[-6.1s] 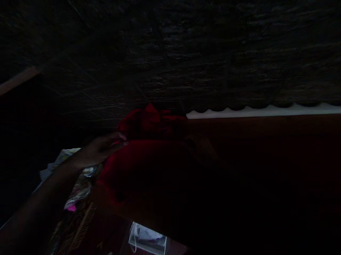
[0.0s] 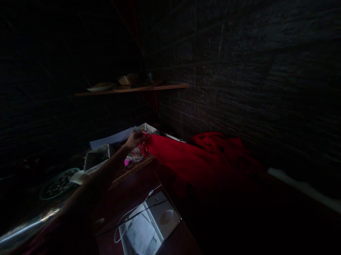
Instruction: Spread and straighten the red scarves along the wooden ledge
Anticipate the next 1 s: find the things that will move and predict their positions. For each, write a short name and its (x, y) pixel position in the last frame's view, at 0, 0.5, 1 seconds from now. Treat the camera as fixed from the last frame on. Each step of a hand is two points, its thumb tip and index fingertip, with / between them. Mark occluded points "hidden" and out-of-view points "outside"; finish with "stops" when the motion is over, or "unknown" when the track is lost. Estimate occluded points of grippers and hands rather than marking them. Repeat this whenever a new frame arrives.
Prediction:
long red fringed scarf: (229, 181) (240, 189) outside
left hand: (151, 137)/(147, 136) (149, 124)/(144, 123) (235, 116)/(230, 118)

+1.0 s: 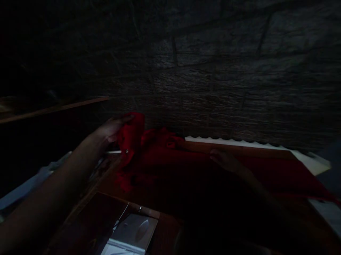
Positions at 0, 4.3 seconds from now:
long red fringed scarf: (213, 174) (193, 157)
right hand: (212, 158)/(210, 156) (268, 120)/(265, 114)

